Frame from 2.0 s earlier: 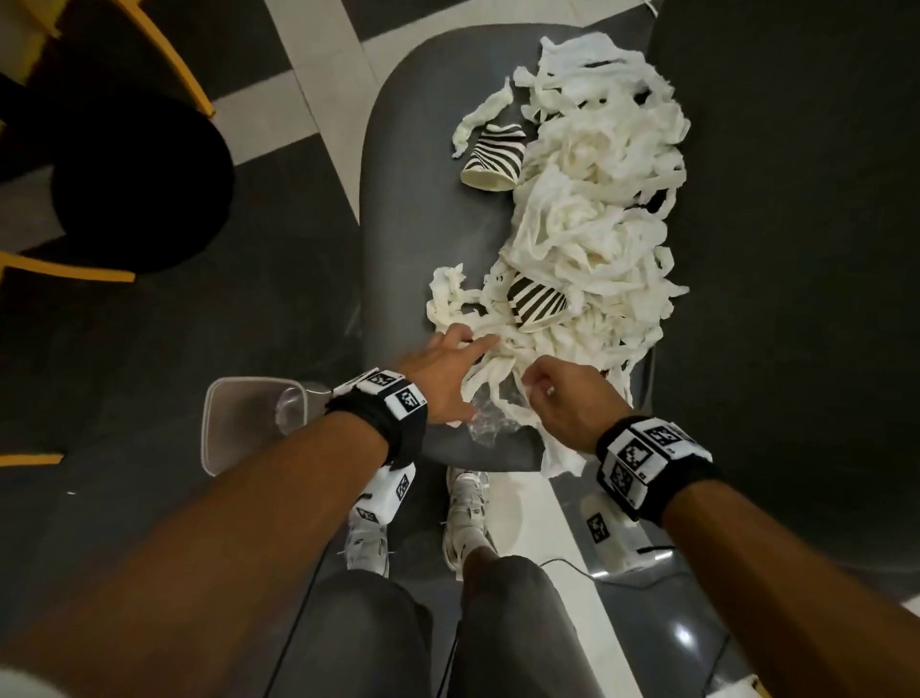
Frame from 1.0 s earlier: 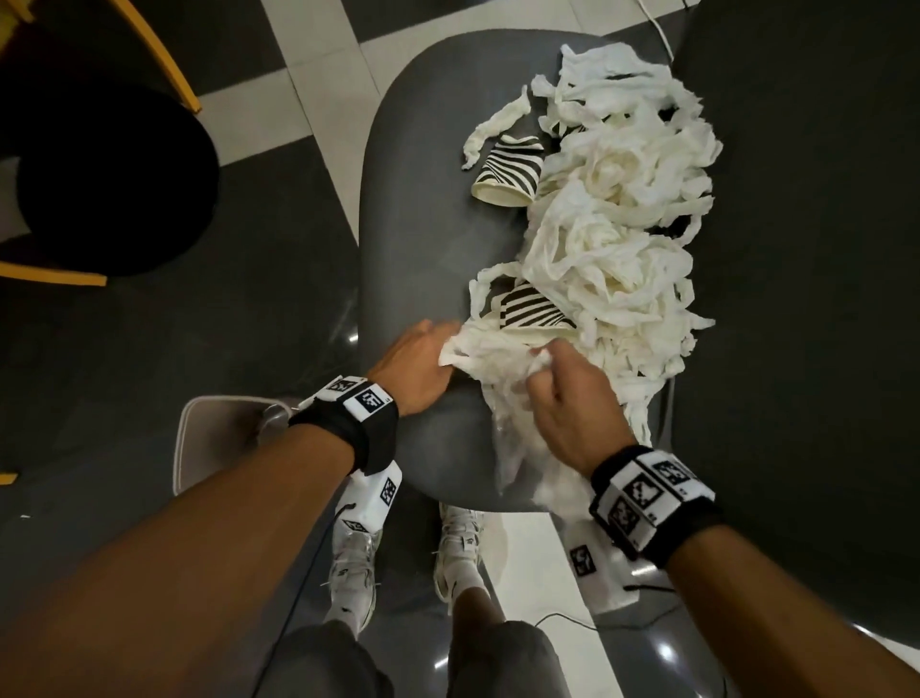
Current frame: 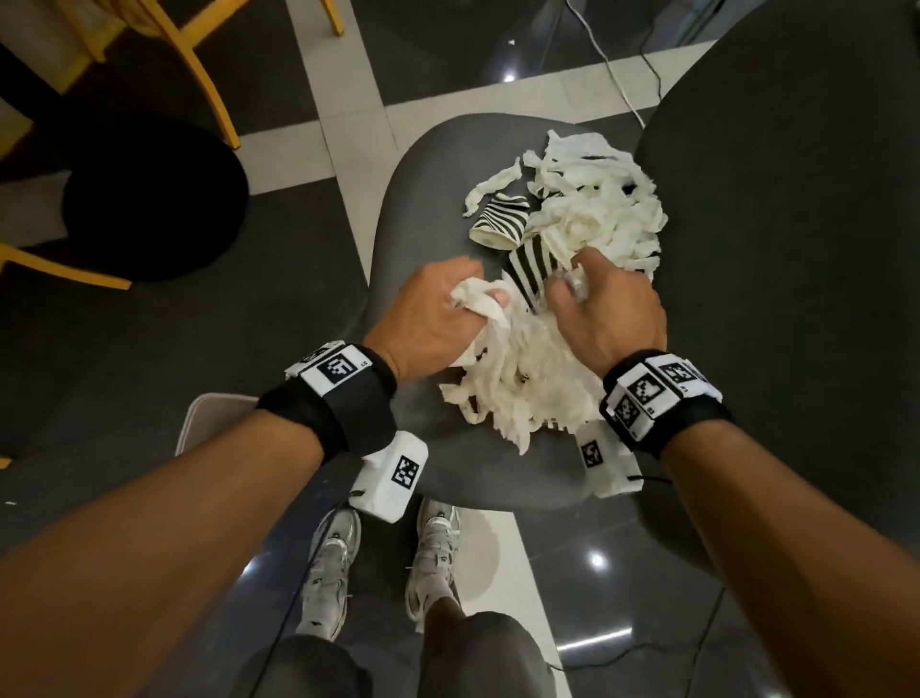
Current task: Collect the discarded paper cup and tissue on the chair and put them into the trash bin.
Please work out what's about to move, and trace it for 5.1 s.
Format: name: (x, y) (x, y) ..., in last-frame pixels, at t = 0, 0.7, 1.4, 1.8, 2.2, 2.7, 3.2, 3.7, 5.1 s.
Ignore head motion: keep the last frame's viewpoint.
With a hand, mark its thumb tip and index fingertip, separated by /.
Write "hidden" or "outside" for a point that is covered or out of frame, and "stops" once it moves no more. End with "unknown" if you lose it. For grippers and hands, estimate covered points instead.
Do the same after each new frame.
zebra-striped paper cup: (532, 268) (419, 365) (341, 268) (342, 317) (272, 297) (126, 340) (195, 427) (197, 434) (219, 430)
crumpled clear plastic wrap: hidden (472, 434) (394, 368) (387, 384) (336, 354) (201, 360) (217, 489) (211, 460) (214, 440)
bunch of white tissue strips: (510, 360) (362, 335) (317, 379) (339, 408) (277, 358) (159, 394) (143, 469) (162, 475) (238, 468)
left hand: (502, 293)/(473, 311) (358, 298)/(360, 296) (407, 379)/(410, 365) (369, 348)/(396, 341) (310, 318)/(324, 327) (175, 344)/(200, 338) (201, 450)/(191, 453) (194, 462)/(189, 444) (199, 457)/(211, 433)
right hand: (557, 274)/(579, 291) (413, 375)/(421, 359) (331, 266)/(324, 265) (348, 325)/(344, 323) (431, 420)/(417, 358) (538, 320)/(540, 307) (223, 455)/(222, 376) (227, 431)/(220, 433) (357, 449)/(355, 442)

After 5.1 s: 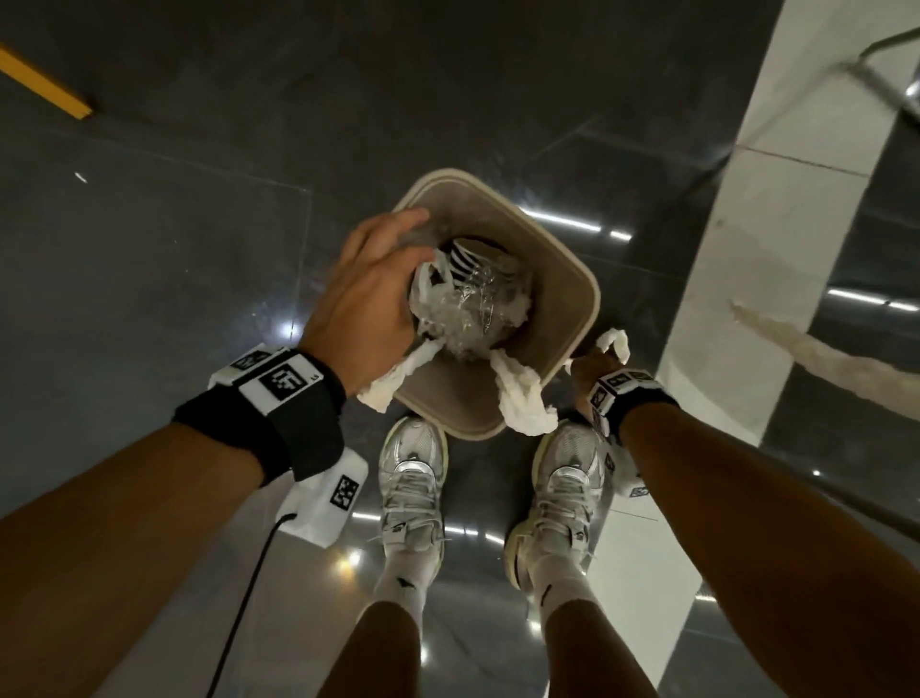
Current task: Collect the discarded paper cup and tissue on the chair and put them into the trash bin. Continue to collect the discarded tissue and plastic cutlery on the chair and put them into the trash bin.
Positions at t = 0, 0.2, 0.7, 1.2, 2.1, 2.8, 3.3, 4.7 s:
bunch of white tissue strips: (460, 367) (463, 376) (431, 340) (457, 336) hidden hidden hidden hidden
left hand: (394, 300)/(426, 261) (403, 309)/(430, 263) (415, 360)/(428, 289) (404, 400)/(414, 409) unknown
right hand: (577, 385)/(567, 365) (584, 361)/(593, 354) (439, 381)/(445, 366) (563, 402)/(548, 387) unknown

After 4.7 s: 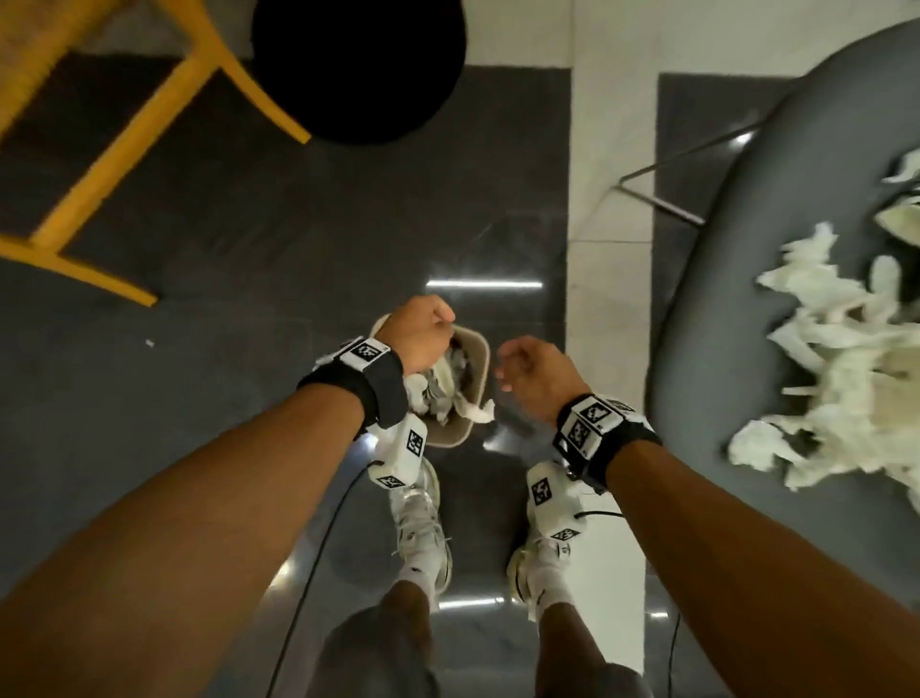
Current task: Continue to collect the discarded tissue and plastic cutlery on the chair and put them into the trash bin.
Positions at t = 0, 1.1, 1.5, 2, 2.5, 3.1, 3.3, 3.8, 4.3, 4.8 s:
zebra-striped paper cup: (903, 217) outside (869, 214) (697, 214) (635, 227) (573, 300) (501, 297) (390, 333) (425, 351) (422, 357)
tissue strip with translucent wrap: hidden outside outside (736, 268) (643, 291) (594, 347) (525, 356) (420, 367) (432, 385) (400, 372)
left hand: (449, 327)/(460, 325) outside outside (774, 244)/(767, 247) (635, 271)/(661, 195) (627, 364)/(593, 271) (559, 352)/(513, 261) (395, 353)/(393, 295) (403, 372)/(406, 337) (374, 368)/(360, 358)
right hand: (504, 364)/(491, 359) outside outside (748, 321)/(738, 257) (879, 323)/(883, 269) (629, 270)/(609, 276) (541, 290)/(526, 282) (463, 344)/(453, 345) (469, 405)/(478, 400) (402, 413)/(393, 417)

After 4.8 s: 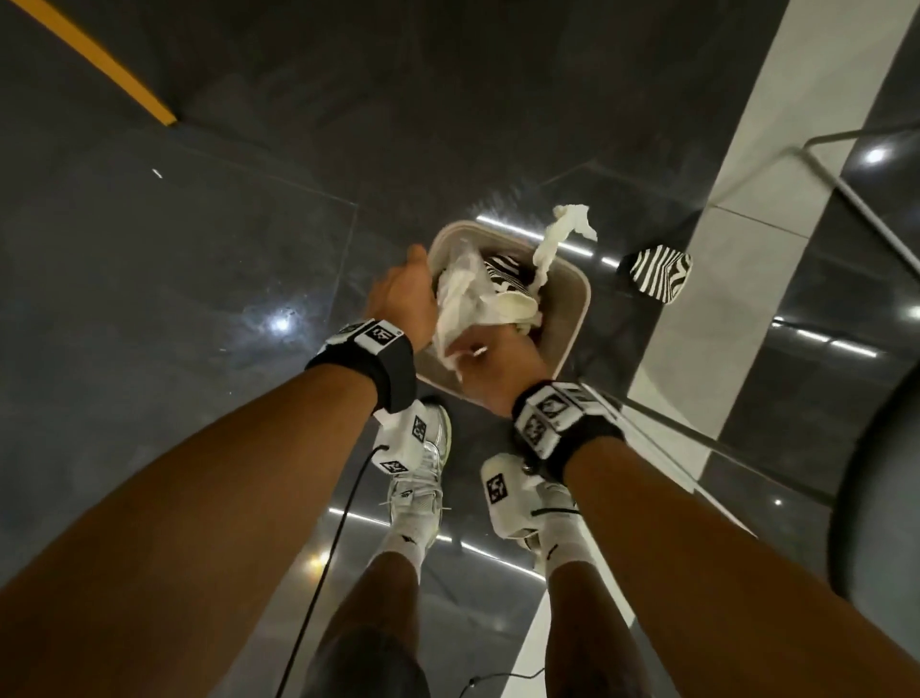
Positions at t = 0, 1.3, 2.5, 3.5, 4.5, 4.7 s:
zebra-striped paper cup: (658, 273) (652, 267) (535, 286) (822, 417) stops
tissue strip with translucent wrap: (467, 302) (501, 286) stops
beige square trash bin: (500, 312) (541, 219) (530, 304) stops
left hand: (437, 286)/(421, 266) (461, 208)/(454, 198) (472, 263)/(451, 228) outside outside outside
right hand: (459, 358)/(445, 359) (653, 245)/(666, 247) (526, 308)/(533, 284) outside outside outside

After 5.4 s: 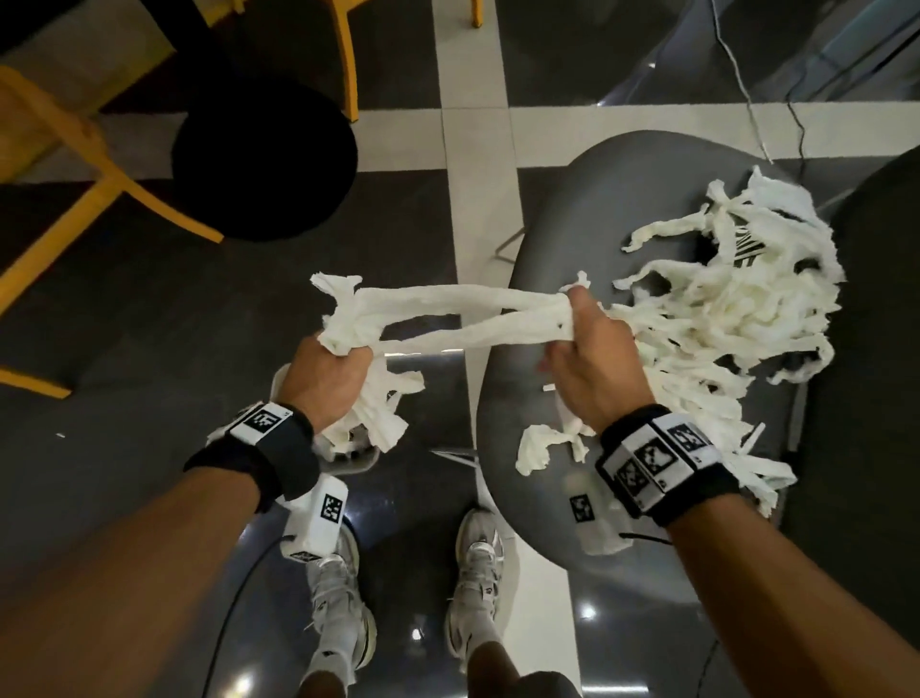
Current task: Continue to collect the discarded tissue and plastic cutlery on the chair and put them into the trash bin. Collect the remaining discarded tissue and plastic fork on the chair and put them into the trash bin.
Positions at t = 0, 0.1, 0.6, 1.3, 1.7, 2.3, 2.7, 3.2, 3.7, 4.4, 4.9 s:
bunch of long white tissue strips: (395, 331) (368, 326) (280, 376) (317, 399) (307, 408) (324, 412) (334, 408) stops
bunch of tissue with plastic fork: hidden hidden hidden hidden hidden hidden (622, 414) (659, 421) (689, 407) (560, 405) (507, 431)
left hand: (367, 353)/(374, 351) (337, 353)/(344, 351) (280, 390)/(290, 393) (336, 430)/(331, 429) (296, 423)/(298, 418) (286, 418)/(299, 399) (366, 390)/(379, 368) (561, 432)/(587, 433) (646, 460)/(654, 407) (535, 397)/(539, 387) (481, 417)/(487, 408)
right hand: (560, 341)/(549, 319) (480, 321)/(466, 306) (295, 350)/(291, 347) (323, 423)/(343, 392) (311, 467)/(311, 417) (342, 416)/(347, 381) (399, 398)/(391, 395) (668, 462)/(685, 398) (640, 445)/(635, 425) (615, 420)/(589, 362) (578, 446)/(575, 404)

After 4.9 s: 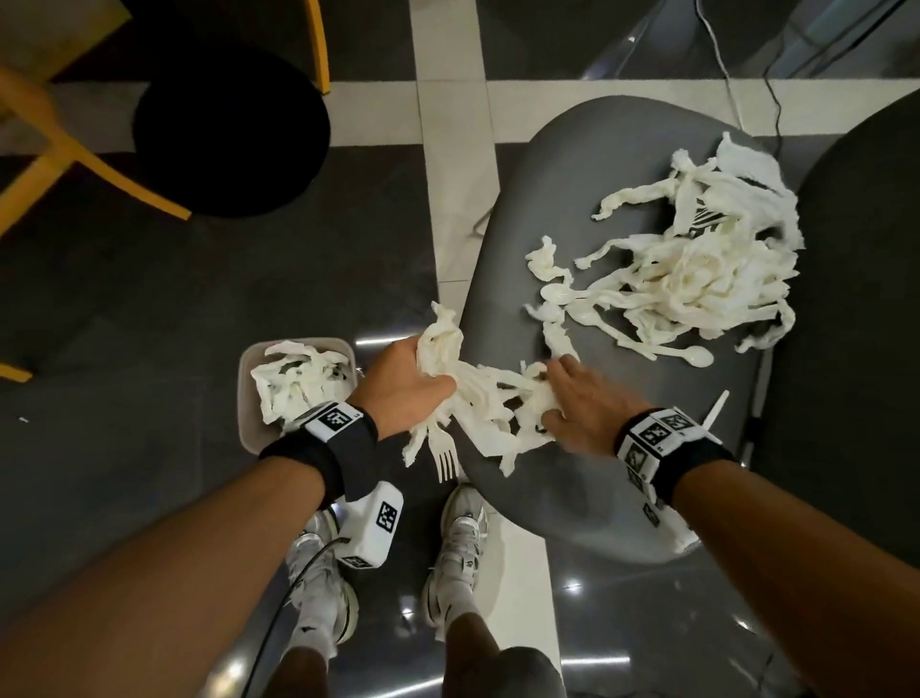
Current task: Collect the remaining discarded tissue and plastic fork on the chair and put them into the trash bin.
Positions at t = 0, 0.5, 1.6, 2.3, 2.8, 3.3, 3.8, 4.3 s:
bunch of tissue with plastic fork: (467, 391) (448, 400) (307, 375) hidden hidden (312, 375) stops
tangled pile of white tissue: (707, 266) (707, 266) (707, 266) (707, 266) (707, 266) (683, 278) (660, 286) (629, 313)
white plastic fork: (714, 410) (714, 410) (714, 410) (714, 410) (710, 423) (646, 349) (605, 358) (527, 360)
white plastic spoon: (681, 354) (681, 354) (681, 354) (681, 354) (681, 354) (681, 354) (602, 370) (518, 395)
left hand: (445, 381)/(451, 372) (423, 396)/(429, 387) (307, 412)/(307, 394) (433, 306)/(434, 275) (568, 353)/(590, 320) (542, 348)/(556, 339) (584, 361)/(578, 339) (483, 403)/(471, 401)
right hand: (544, 410)/(543, 369) (503, 420)/(501, 409) (304, 424)/(328, 392) (448, 325)/(440, 315) (683, 444)/(735, 431) (663, 374)/(657, 376) (642, 381)/(641, 363) (558, 380)/(557, 379)

